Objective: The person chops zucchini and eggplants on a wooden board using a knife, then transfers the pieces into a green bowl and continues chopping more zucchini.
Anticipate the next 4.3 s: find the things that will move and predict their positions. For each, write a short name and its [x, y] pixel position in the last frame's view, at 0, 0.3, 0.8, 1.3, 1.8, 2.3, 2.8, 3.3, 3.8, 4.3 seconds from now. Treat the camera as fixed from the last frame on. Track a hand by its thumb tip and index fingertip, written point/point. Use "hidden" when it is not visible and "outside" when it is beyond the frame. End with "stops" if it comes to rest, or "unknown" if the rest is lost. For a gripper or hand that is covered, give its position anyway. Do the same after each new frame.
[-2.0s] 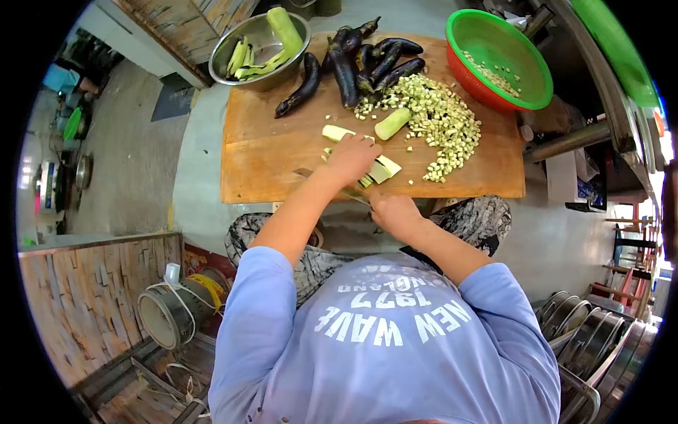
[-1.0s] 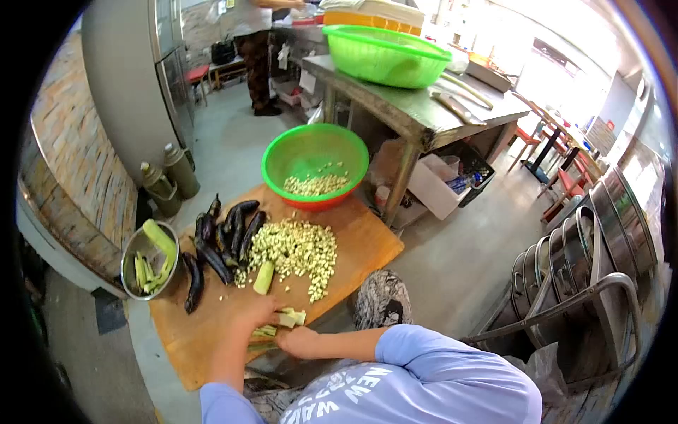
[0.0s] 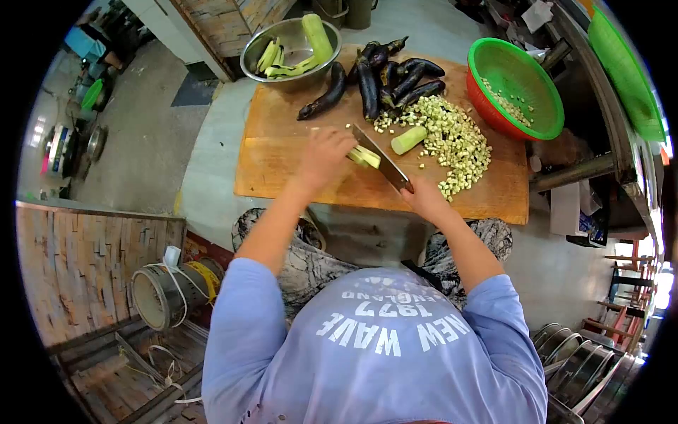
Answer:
steel cleaver: [381, 159] [375, 158] [349, 160] [364, 158] [361, 152] [356, 156] [353, 159] [354, 159] [355, 161] [359, 153]
bunch of peeled eggplant slices: [358, 155] [338, 167] [319, 160] [332, 154] [333, 154] [328, 154] [328, 155] [328, 157] [344, 154] [367, 151]
left hand: [342, 152]/[351, 143] [347, 189]/[346, 169] [358, 181]/[335, 159] [357, 181]/[347, 164] [363, 179]/[361, 167] [361, 179]/[360, 167] [359, 181]/[359, 169] [358, 180]/[356, 169] [358, 183]/[357, 170] [359, 177]/[357, 166]
right hand: [403, 190]/[408, 189] [400, 191]/[406, 189] [381, 188]/[387, 184] [398, 187]/[404, 184] [396, 182]/[402, 180] [388, 185]/[394, 183] [389, 188]/[394, 185] [391, 187]/[397, 185] [383, 195]/[386, 189] [385, 186]/[388, 183]

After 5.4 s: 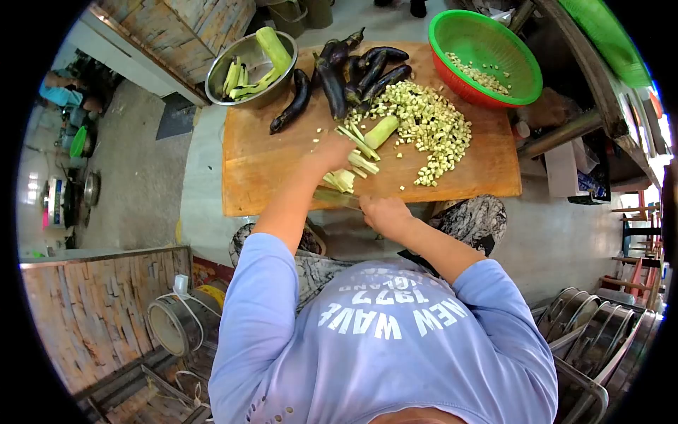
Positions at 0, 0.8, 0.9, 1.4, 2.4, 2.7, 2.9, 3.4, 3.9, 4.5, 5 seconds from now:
steel cleaver: [337, 197] [324, 164] [353, 175] [346, 156] [322, 162] [324, 168] [321, 167] [324, 172] [325, 161] [323, 169] [318, 170]
bunch of peeled eggplant slices: [350, 164] [344, 139] [344, 139] [342, 142] [357, 146] stops
peeled pale green eggplant chunk: [381, 131] [390, 124] [378, 109] [318, 174] [313, 172] [314, 177] stops
left hand: [347, 168]/[351, 150] [393, 131]/[381, 126] [379, 122]/[374, 105] [324, 192]/[312, 174] [324, 183]/[313, 170] [323, 182]/[312, 169] [320, 182]/[311, 168] [319, 183]/[309, 172] [323, 182]/[316, 169] [318, 181]/[310, 169] [311, 179]/[306, 169]
right hand: [369, 211]/[369, 206] [379, 194]/[378, 186] [378, 194]/[379, 187] [375, 184]/[382, 181] [354, 194]/[362, 192] [355, 199]/[365, 197] [350, 195]/[358, 193] [357, 204]/[366, 202] [351, 194]/[358, 192] [354, 197]/[362, 196] [349, 197]/[359, 197]

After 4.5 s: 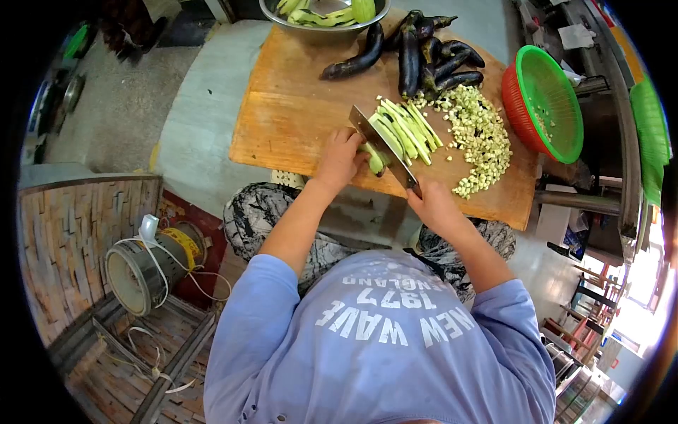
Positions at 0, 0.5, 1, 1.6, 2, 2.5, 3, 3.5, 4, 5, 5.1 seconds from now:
steel cleaver: [381, 146] [378, 146] [378, 141] [377, 147] [370, 180] [383, 141] [410, 120] [384, 140] [388, 137] [379, 138] [374, 134]
peeled pale green eggplant chunk: [373, 157] [371, 157] [368, 155] [377, 166] [377, 166] [380, 91] [385, 155] [376, 150] stops
left hand: [364, 154]/[362, 139] [358, 149]/[358, 137] [351, 147]/[352, 139] [329, 123]/[328, 117] [382, 135]/[394, 127] [346, 97]/[353, 76] [365, 160]/[381, 148] [369, 170]/[372, 150] [376, 163]/[379, 150] [367, 162]/[367, 152] [369, 162]/[368, 160]
right hand: [409, 190]/[415, 191] [407, 190]/[414, 192] [401, 192]/[408, 192] [399, 197]/[406, 194] [396, 206]/[399, 199] [407, 179]/[412, 176] [424, 174]/[429, 175] [407, 186]/[413, 184] [417, 179]/[422, 177] [414, 185]/[418, 181] [403, 179]/[408, 173]

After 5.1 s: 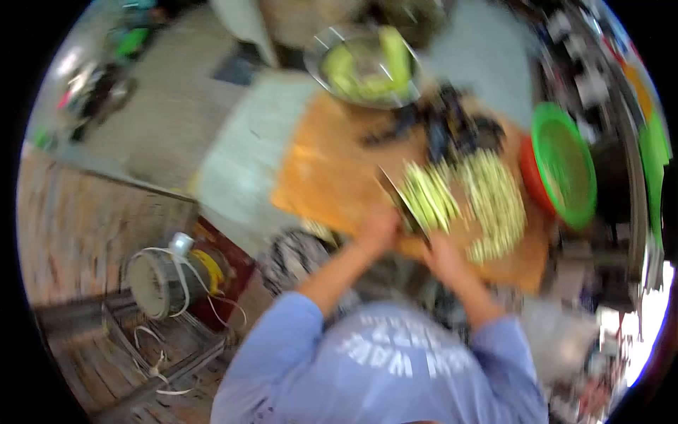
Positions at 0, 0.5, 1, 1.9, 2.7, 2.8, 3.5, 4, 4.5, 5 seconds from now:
steel cleaver: [403, 205] [405, 209] [411, 214] [419, 226] [417, 209] [421, 205] [421, 237] [427, 277] [482, 246] [467, 213]
bunch of peeled eggplant slices: [428, 196] [428, 196] [428, 196] [428, 196] [428, 196] [428, 196] [438, 205] [430, 210] [439, 199] [430, 197]
left hand: [396, 229]/[395, 227] [400, 228]/[402, 219] [400, 228]/[402, 217] [397, 220]/[404, 211] [400, 225]/[404, 217] [401, 224]/[405, 215] [422, 229]/[426, 227] [398, 230]/[446, 203] [437, 230]/[459, 187] [440, 228]/[448, 182]
right hand: [423, 245]/[428, 240] [426, 245]/[432, 242] [436, 254]/[440, 252] [427, 260]/[426, 251] [427, 248]/[427, 250] [428, 249]/[429, 247] [429, 264]/[433, 253] [446, 322]/[452, 310] [467, 292]/[473, 280] [460, 256]/[463, 249]

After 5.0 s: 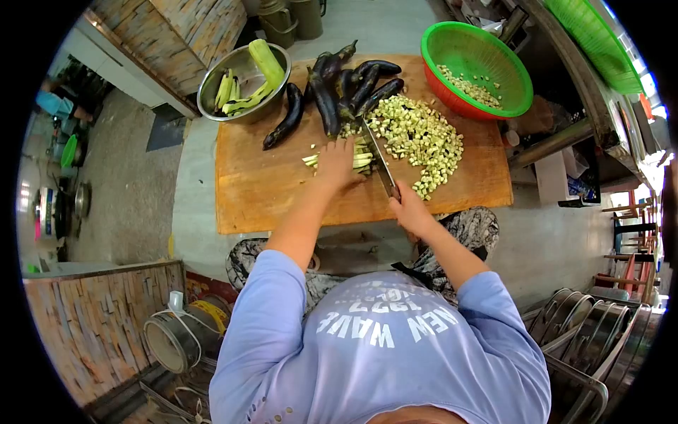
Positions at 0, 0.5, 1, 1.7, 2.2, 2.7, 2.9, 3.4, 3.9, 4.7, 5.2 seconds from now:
steel cleaver: [378, 156] [376, 151] [378, 148] [365, 148] [365, 155] [368, 159] [361, 153] [363, 161] [362, 158] [366, 155] [361, 161]
left hand: [363, 182]/[349, 137] [370, 181]/[348, 148] [371, 180]/[348, 150] [371, 178]/[347, 146] [371, 181]/[343, 148] [365, 183]/[337, 149] [366, 181]/[339, 150] [346, 172]/[338, 159] [352, 176]/[342, 163] [366, 191]/[332, 160] [363, 185]/[335, 163]
right hand: [390, 200]/[392, 191] [397, 194]/[403, 191] [396, 192]/[403, 187] [384, 186]/[389, 182] [387, 193]/[393, 189] [393, 198]/[398, 192] [380, 190]/[386, 185] [386, 196]/[385, 186] [387, 189]/[391, 189] stops

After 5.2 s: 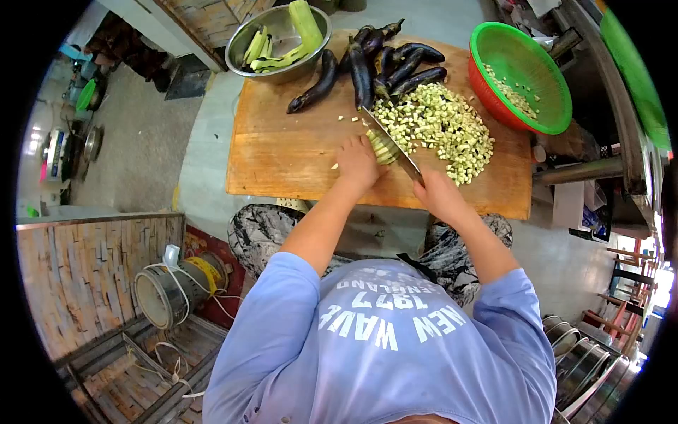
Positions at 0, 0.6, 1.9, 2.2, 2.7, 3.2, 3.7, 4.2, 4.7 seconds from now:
steel cleaver: [391, 143] [392, 144] [384, 136] [388, 149] [372, 141] [384, 151] [378, 145] [374, 153] [375, 151]
bunch of peeled eggplant slices: [375, 149] [374, 150] [373, 152] [369, 152] [372, 162] stops
left hand: [386, 168]/[362, 140] [385, 166]/[362, 141] [388, 170]/[357, 131] [379, 164]/[362, 135] [370, 165]/[365, 151] [372, 163]/[367, 150] [370, 166]/[365, 152] stops
right hand: [416, 182]/[422, 179] [419, 184]/[425, 182] [404, 172]/[410, 170] [414, 191]/[419, 188] [395, 179]/[402, 176] [407, 192]/[415, 191] [398, 183]/[405, 183] [401, 190]/[408, 189] [400, 190]/[407, 187]

